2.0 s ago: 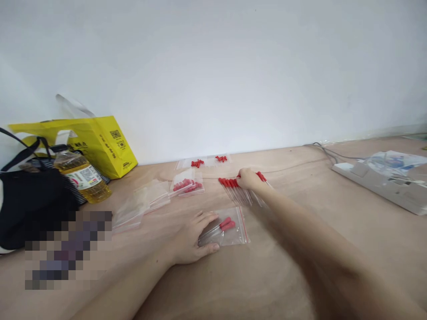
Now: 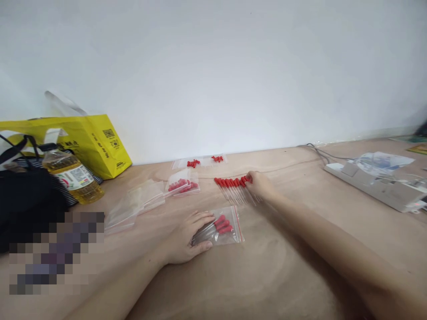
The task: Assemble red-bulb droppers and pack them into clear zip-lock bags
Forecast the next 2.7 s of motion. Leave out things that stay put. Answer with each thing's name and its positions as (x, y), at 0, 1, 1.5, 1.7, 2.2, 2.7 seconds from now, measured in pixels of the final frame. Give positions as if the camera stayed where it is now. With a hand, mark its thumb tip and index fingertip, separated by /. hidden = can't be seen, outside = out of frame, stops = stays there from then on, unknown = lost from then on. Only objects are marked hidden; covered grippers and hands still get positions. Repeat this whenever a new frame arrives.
red-bulb dropper: hidden (256, 202) (249, 210) (246, 213) (228, 232) (216, 237)
right hand: (248, 182)/(246, 181) (258, 192)/(260, 190) (251, 205)/(257, 200) (249, 210)/(255, 206) (238, 234)/(234, 234) (228, 238)/(229, 237)

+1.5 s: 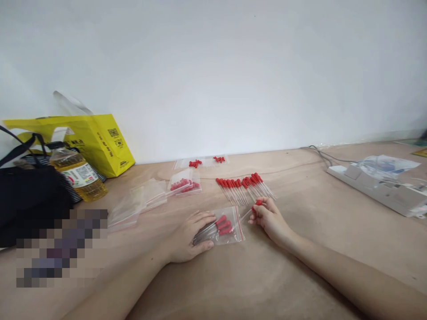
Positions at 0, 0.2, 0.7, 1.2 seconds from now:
red-bulb dropper: (250, 211) (247, 214) (229, 232) (217, 237)
right hand: (253, 206)/(258, 201) (250, 211)/(256, 207) (239, 235)/(235, 234) (229, 239)/(230, 237)

